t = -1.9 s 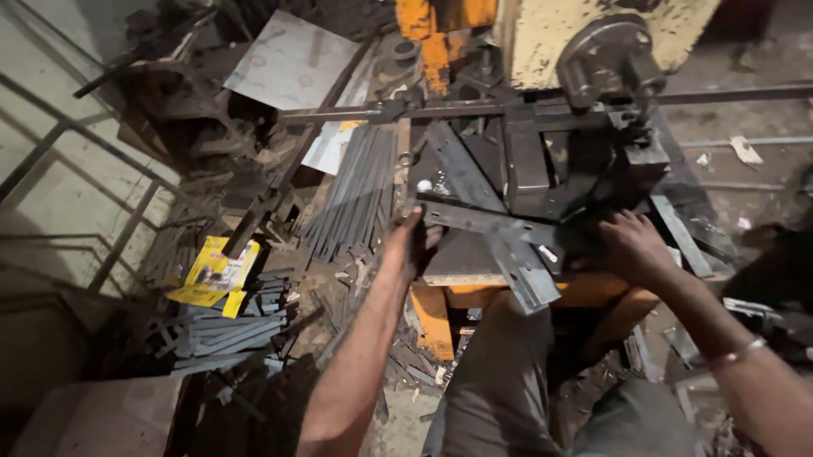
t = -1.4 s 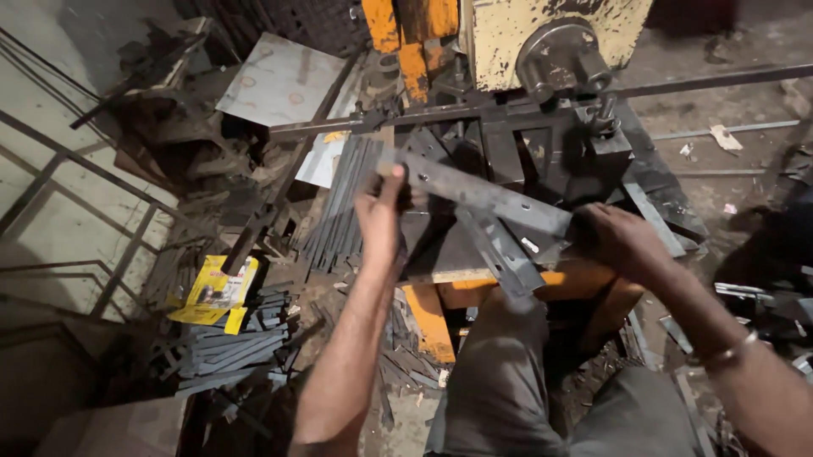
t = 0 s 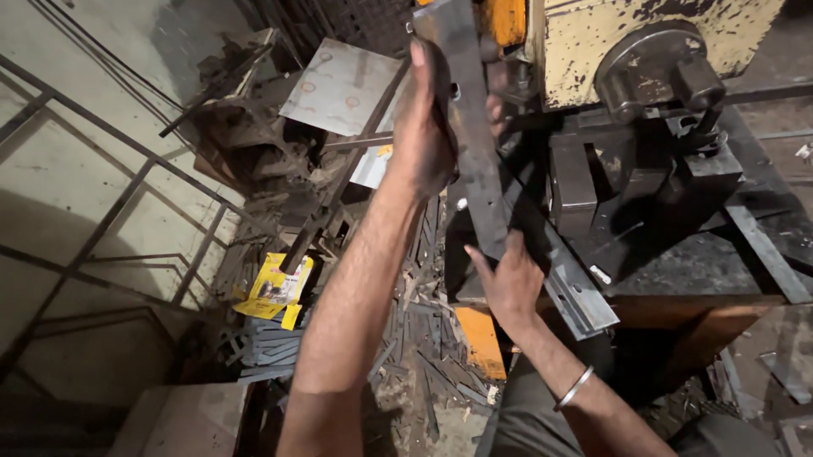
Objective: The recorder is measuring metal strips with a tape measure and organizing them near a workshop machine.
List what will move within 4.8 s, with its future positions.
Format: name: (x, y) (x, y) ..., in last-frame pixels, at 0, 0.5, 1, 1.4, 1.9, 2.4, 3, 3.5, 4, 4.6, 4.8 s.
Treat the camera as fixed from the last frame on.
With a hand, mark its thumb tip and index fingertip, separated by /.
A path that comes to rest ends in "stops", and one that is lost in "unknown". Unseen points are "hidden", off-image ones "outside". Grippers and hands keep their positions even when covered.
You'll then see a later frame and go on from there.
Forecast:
slotted flat metal strip: (473, 142) (472, 139) (463, 137) (453, 140) (438, 161) (516, 310) (526, 308) (504, 136) (489, 158) (486, 157) (482, 157)
left hand: (411, 56)/(484, 49) (410, 51)/(469, 42) (396, 56)/(468, 40) (475, 150)/(477, 144) (459, 173)/(454, 161) (459, 284)/(483, 270) (484, 279)/(499, 266) (516, 155)/(512, 130) (434, 115)/(505, 110) (433, 120)/(499, 108) (431, 120)/(497, 109)
right hand: (467, 249)/(507, 241) (481, 263)/(519, 231) (483, 264)/(517, 235) (476, 265)/(516, 234) (492, 278)/(519, 263) (697, 398)/(708, 347) (662, 445)/(681, 394) (498, 269)/(525, 247) (492, 270)/(517, 247) stops

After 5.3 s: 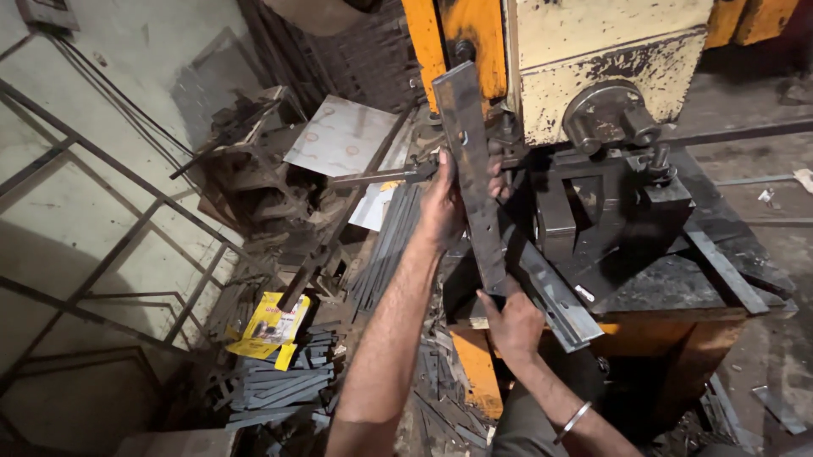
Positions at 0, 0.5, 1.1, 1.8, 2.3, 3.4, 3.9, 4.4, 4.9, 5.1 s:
slotted flat metal strip: (478, 190) (453, 233) (539, 380) (545, 400) (541, 397) hidden hidden hidden (484, 221) (487, 222)
slotted flat metal strip: hidden hidden hidden hidden hidden (384, 287) (410, 224) (463, 207) (462, 215) (465, 216)
left hand: (439, 153)/(493, 148) (390, 190)/(445, 177) (425, 318)/(449, 301) (419, 342)/(448, 329) (414, 349)/(452, 325) (341, 293)/(366, 261) (374, 218)/(410, 196) (442, 183)/(483, 185) (440, 182)/(487, 176) (441, 181)/(479, 177)
right hand: (479, 292)/(503, 277) (510, 338)/(537, 315) outside outside outside/(705, 455) unknown

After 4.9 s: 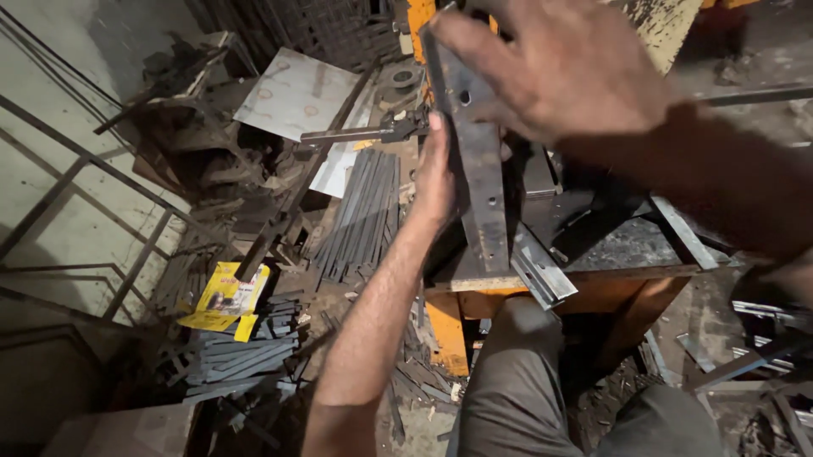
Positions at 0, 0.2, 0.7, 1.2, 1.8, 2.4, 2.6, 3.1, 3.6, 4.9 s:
slotted flat metal strip: (483, 165) (484, 166) (455, 142) (454, 146) (459, 146) (447, 149) (427, 193) (510, 330) (521, 342) (533, 348)
left hand: (430, 118)/(482, 112) (430, 117)/(472, 114) (409, 99)/(455, 87) (407, 101)/(465, 94) (419, 106)/(491, 104) (458, 113)/(471, 108) (393, 140)/(422, 136) (402, 285)/(431, 273) (414, 291)/(445, 283) (420, 317)/(449, 299)
right hand: (465, 92)/(449, 24) (457, 128)/(473, 29) (479, 206)/(520, 155) (466, 258)/(493, 239) (466, 261)/(495, 238) (463, 261)/(488, 237) (498, 291)/(519, 266) (664, 426)/(673, 374) (675, 449)/(689, 395) (676, 412)/(689, 370)

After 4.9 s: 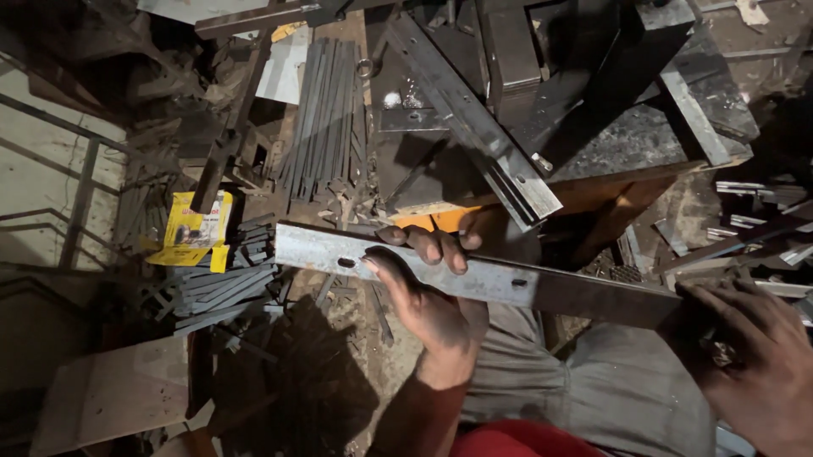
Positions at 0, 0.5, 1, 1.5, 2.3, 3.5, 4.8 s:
slotted flat metal strip: (508, 284) (468, 264) (428, 48) (414, 0) (397, 6) (483, 252) (516, 290)
left hand: (367, 267)/(401, 241) (357, 225)/(385, 203) outside outside outside (294, 227)/(354, 183) (379, 259)/(439, 220)
right hand: (669, 333)/(691, 290) (596, 332)/(605, 291) (433, 182)/(459, 157) (435, 175)/(461, 147) (434, 166)/(457, 139) (651, 331)/(660, 280) unknown

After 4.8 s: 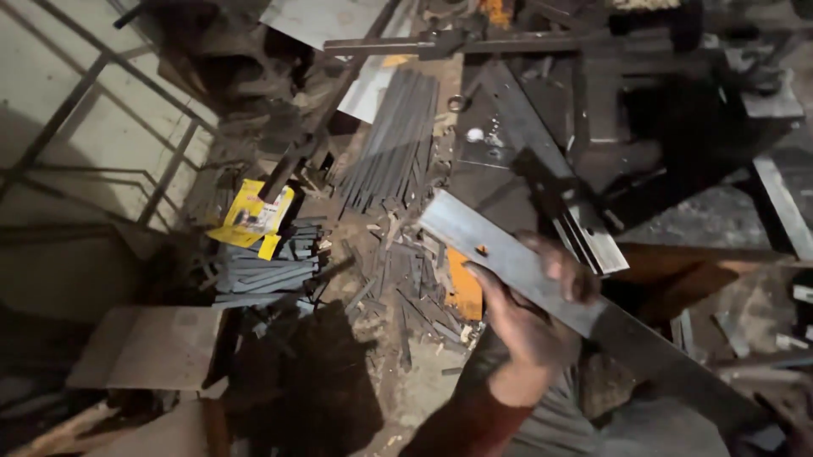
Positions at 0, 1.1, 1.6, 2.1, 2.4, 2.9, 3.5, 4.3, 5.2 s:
slotted flat metal strip: (603, 324) (549, 250) (718, 276) (663, 212) (595, 133) (504, 71) (511, 64) (504, 87) (507, 85)
slotted flat metal strip: hidden (474, 214) (418, 114) (516, 82) (560, 81) hidden hidden hidden hidden
left hand: (465, 270)/(534, 244) (390, 162)/(454, 123) (345, 102)/(396, 47) (498, 17)/outside (552, 40)/(593, 6) (457, 5)/outside outside/(549, 3) outside outside

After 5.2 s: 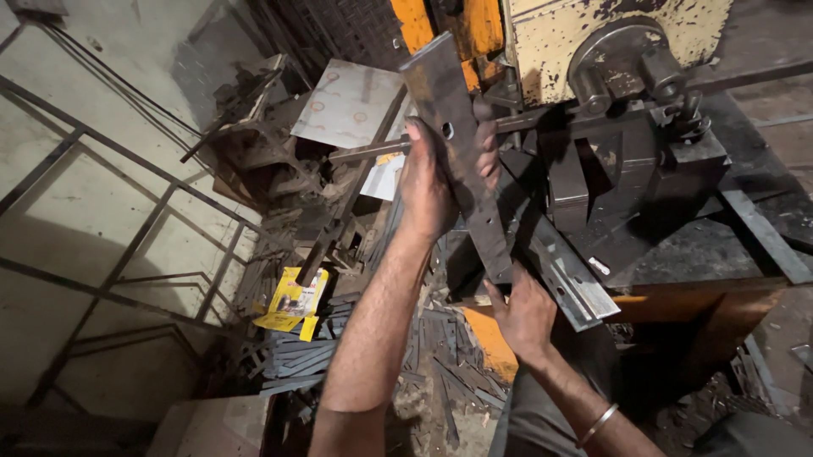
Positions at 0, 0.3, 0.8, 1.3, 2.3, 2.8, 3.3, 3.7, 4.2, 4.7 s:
slotted flat metal strip: (466, 171) (452, 191) (542, 355) (577, 399) (587, 440) (591, 436) (651, 395) (701, 402) outside outside
left hand: (399, 125)/(481, 108) (374, 136)/(453, 125) (404, 295)/(437, 276) (442, 324)/(459, 306) (420, 355)/(460, 336) (426, 351)/(466, 332) (628, 380)/(645, 387) (707, 444)/(711, 453) (637, 429)/(652, 433) (587, 417)/(603, 424)
right hand: (485, 283)/(513, 261) (499, 302)/(522, 282) outside/(733, 436) outside outside outside outside outside outside outside

